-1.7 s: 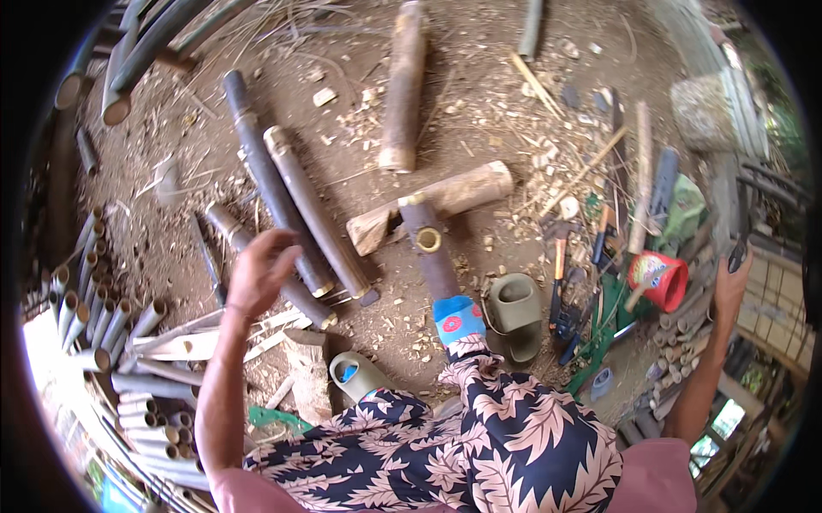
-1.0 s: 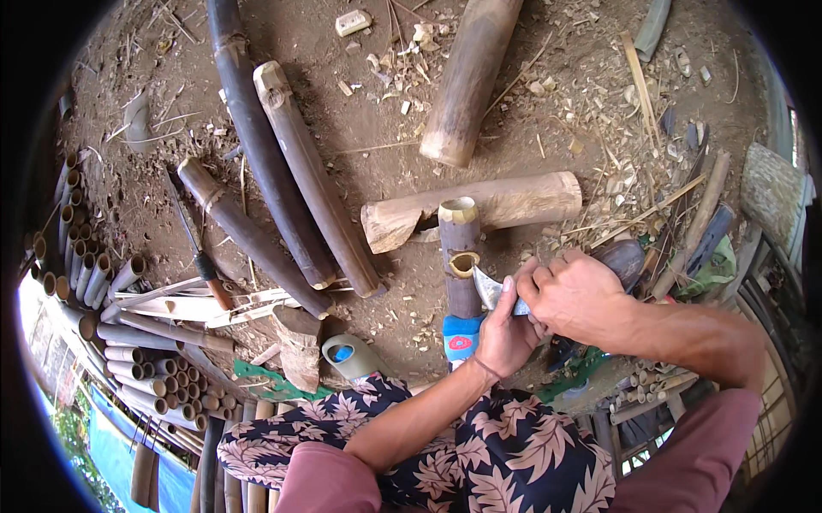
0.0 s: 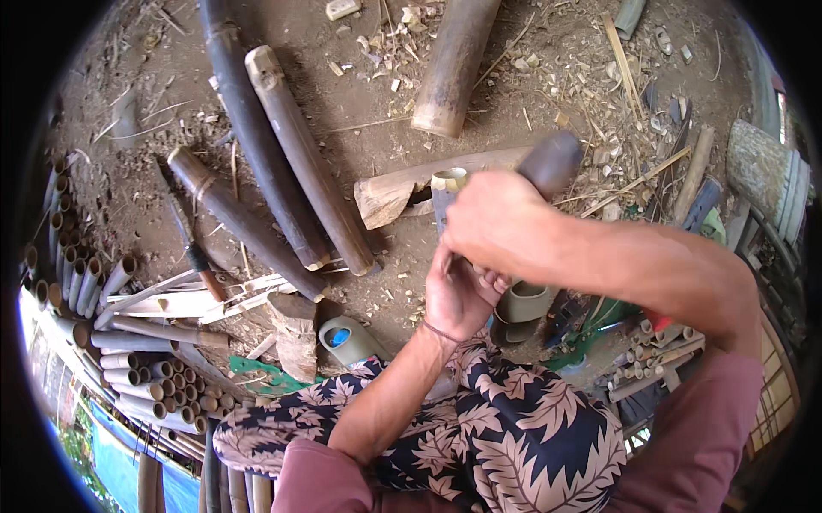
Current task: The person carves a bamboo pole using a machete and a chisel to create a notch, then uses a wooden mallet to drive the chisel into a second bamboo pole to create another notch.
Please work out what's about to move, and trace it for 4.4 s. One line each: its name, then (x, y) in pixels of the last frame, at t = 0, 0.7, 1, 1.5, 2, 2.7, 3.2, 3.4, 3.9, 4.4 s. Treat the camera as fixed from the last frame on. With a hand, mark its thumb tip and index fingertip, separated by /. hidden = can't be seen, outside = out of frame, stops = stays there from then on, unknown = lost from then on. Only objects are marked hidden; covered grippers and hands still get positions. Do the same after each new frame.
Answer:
curved carving knife with dark handle: (507, 199) (407, 300) (426, 304) (453, 309) (413, 305) (404, 276) (431, 297) (517, 281) (503, 252) (505, 258)
left hand: (439, 233)/(485, 229) (403, 319)/(386, 303) (440, 253)/(440, 244) (431, 342)/(424, 320) (384, 323)/(388, 303) (381, 281)/(375, 273) (424, 328)/(394, 316) (504, 341)/(461, 307) (486, 239)/(508, 260) (500, 242)/(510, 263)
right hand: (491, 248)/(497, 240) (415, 269)/(405, 298) (473, 232)/(452, 236) (457, 276)/(445, 286) (446, 281)/(426, 284) (428, 253)/(410, 257) (455, 272)/(432, 272) (503, 284)/(490, 267) (518, 267)/(511, 249) (513, 265)/(503, 246)

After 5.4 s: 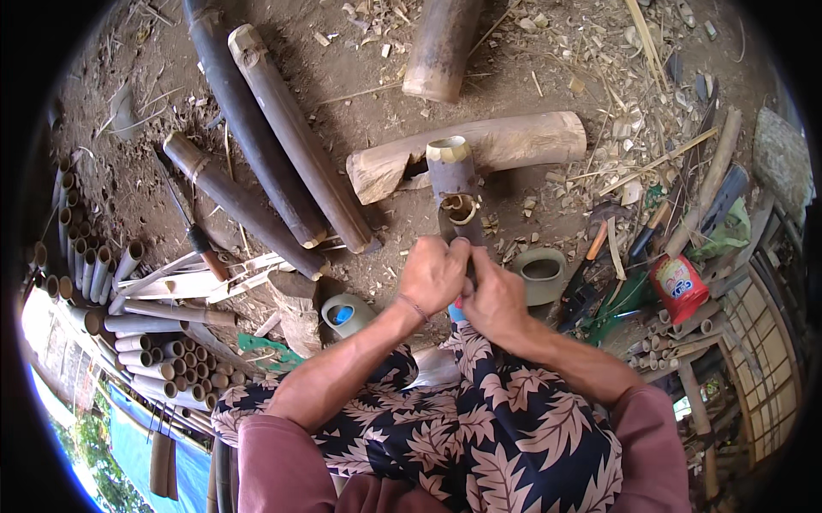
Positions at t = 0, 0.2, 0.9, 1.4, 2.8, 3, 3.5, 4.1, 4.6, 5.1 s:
curved carving knife with dark handle: (462, 263) (489, 268) (515, 245) (397, 268) (454, 282) (397, 257) (417, 261) (525, 241) (468, 269) (526, 191)
left hand: (465, 242)/(464, 264) (481, 237)/(483, 264) (516, 308)/(502, 255) (388, 290)/(372, 271) (456, 314)/(442, 274) (371, 270)/(374, 247) (399, 288)/(379, 276) (501, 226)/(529, 242) (469, 252)/(455, 272) (460, 210)/(496, 238)
right hand: (465, 280)/(471, 252) (487, 273)/(484, 239) (497, 250)/(520, 243) (412, 234)/(389, 261) (447, 261)/(445, 261) (419, 239)/(404, 234) (454, 240)/(426, 243) (542, 258)/(538, 237) (463, 284)/(466, 252) (507, 222)/(506, 211)

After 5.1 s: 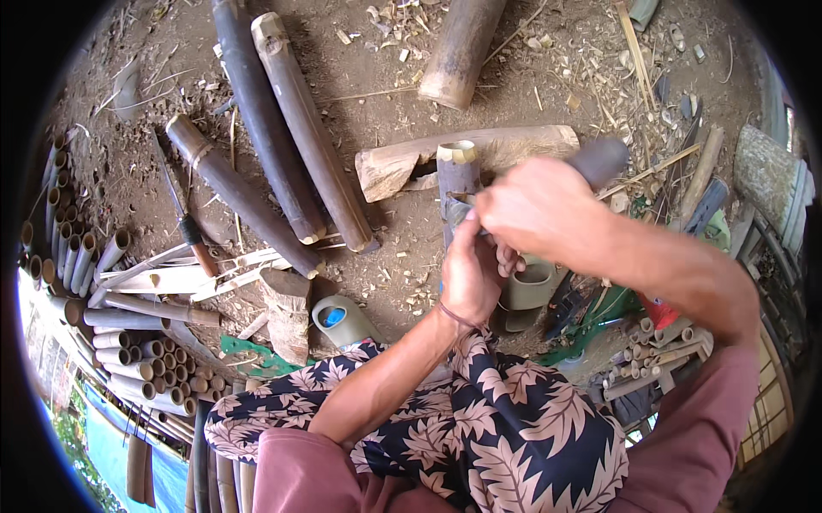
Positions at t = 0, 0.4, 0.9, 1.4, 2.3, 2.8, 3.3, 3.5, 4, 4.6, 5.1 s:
curved carving knife with dark handle: (527, 195) (585, 217) (625, 140) (656, 271) (641, 358) (618, 424) (614, 106) (613, 215) (515, 259) (504, 272) (456, 273)
brown bamboo pole with trimmed pale end: (311, 135) (311, 135) (309, 137) (559, 296) (565, 321) (633, 419) (306, 133) stops
left hand: (467, 209)/(500, 236) (339, 139)/(316, 136) (333, 94)/(317, 69) (612, 330)/(611, 280) (576, 363)/(618, 347) (630, 434)/(605, 363) (301, 102)/(255, 68) (446, 285)/(443, 247) (494, 232)/(514, 221) (492, 237)/(513, 234) (463, 240)/(447, 271)
right hand: (509, 222)/(509, 212) (573, 212)/(567, 194) (627, 168)/(647, 140) (646, 323)/(679, 290) outside unknown

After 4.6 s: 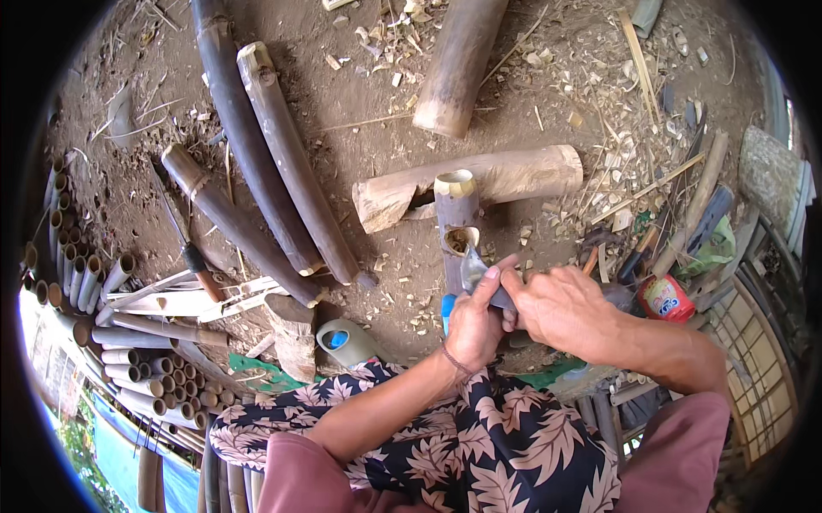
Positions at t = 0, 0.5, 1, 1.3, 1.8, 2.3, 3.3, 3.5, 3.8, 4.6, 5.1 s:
curved carving knife with dark handle: (506, 294) (458, 295) (519, 252) (509, 253) (397, 302) (400, 303) (407, 307) (413, 318) (409, 311) (395, 295) (410, 221)
left hand: (491, 266)/(513, 259) (463, 270)/(448, 298) (463, 243)/(494, 248) (475, 289)/(501, 276) (396, 334)/(382, 310) (439, 252)/(430, 255) (366, 320)/(379, 300) (385, 337)/(391, 315) (377, 326)/(382, 308) (392, 311)/(383, 297) (417, 247)/(412, 242)
right hand: (526, 309)/(514, 270) (454, 320)/(462, 277) (510, 277)/(508, 270) (497, 265)/(512, 258) (411, 276)/(403, 306) (483, 242)/(453, 241) (436, 287)/(411, 289) (445, 294)/(428, 297) (447, 293)/(424, 294) (416, 279)/(405, 281) (469, 248)/(445, 244)

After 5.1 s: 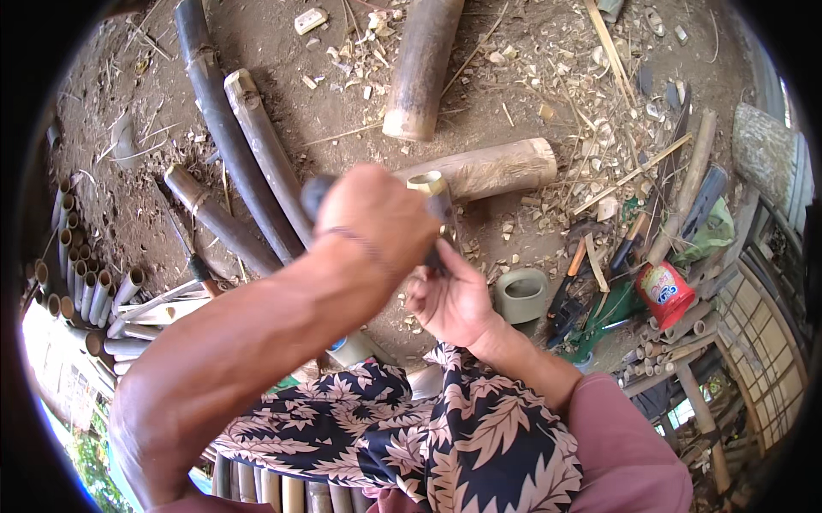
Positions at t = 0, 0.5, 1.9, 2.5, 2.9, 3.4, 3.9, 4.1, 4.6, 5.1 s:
curved carving knife with dark handle: (385, 224) (462, 306) (451, 287) (476, 225) (596, 160) (634, 342) (634, 342) (636, 293) (630, 207) (619, 156)
brown bamboo pole with trimmed pale end: (276, 164) (276, 164) (276, 164) (276, 164) (294, 180) (390, 365) (498, 414) (500, 402) (450, 452) (507, 484)
left hand: (389, 248)/(386, 243) (475, 346)/(459, 310) (448, 265)/(450, 278) (387, 249)/(411, 258) (289, 131)/(251, 127) (520, 391)/(472, 292) (542, 411)/(548, 390) (544, 406)/(566, 380) (556, 465)/(574, 454) (522, 481)/(534, 471)
right hand: (444, 246)/(419, 243) (451, 299)/(452, 292) (457, 297)/(454, 264) (475, 242)/(477, 237) (592, 153)/(595, 122) (643, 256)/(669, 221) unknown

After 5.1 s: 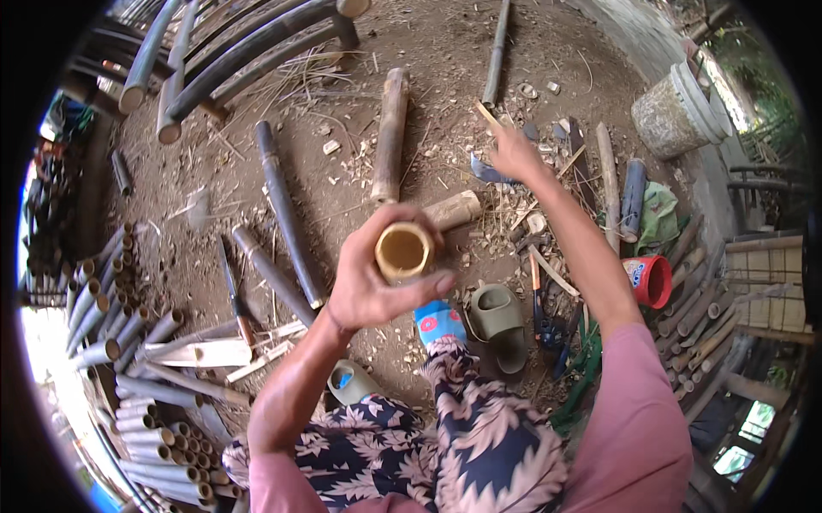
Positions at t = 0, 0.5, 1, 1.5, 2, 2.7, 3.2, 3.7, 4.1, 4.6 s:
curved carving knife with dark handle: (503, 174) (481, 250) (454, 279) (483, 245) (439, 289) (485, 312) (498, 276) (413, 330) (385, 334) (414, 343)
brown bamboo pole with trimmed pale end: (408, 246) (396, 256) (394, 261) (385, 261) (387, 257) (393, 279) (306, 170) (297, 216) stops
left hand: (439, 279)/(420, 228) (438, 297)/(420, 239) (446, 289)/(417, 235) (425, 302)/(405, 232) (423, 302)/(389, 223) (410, 278)/(397, 258) (328, 199)/(326, 172) (384, 340)/(375, 306) (353, 328)/(355, 308) (379, 334)/(376, 317)
right hand: (487, 158)/(476, 137) (486, 254)/(479, 240) (452, 290)/(435, 268) (469, 241)/(464, 234) (438, 261)/(429, 267) (489, 284)/(484, 291) (489, 257)/(482, 258) (411, 280)/(401, 288) (393, 285)/(382, 298) (408, 293)/(399, 303)

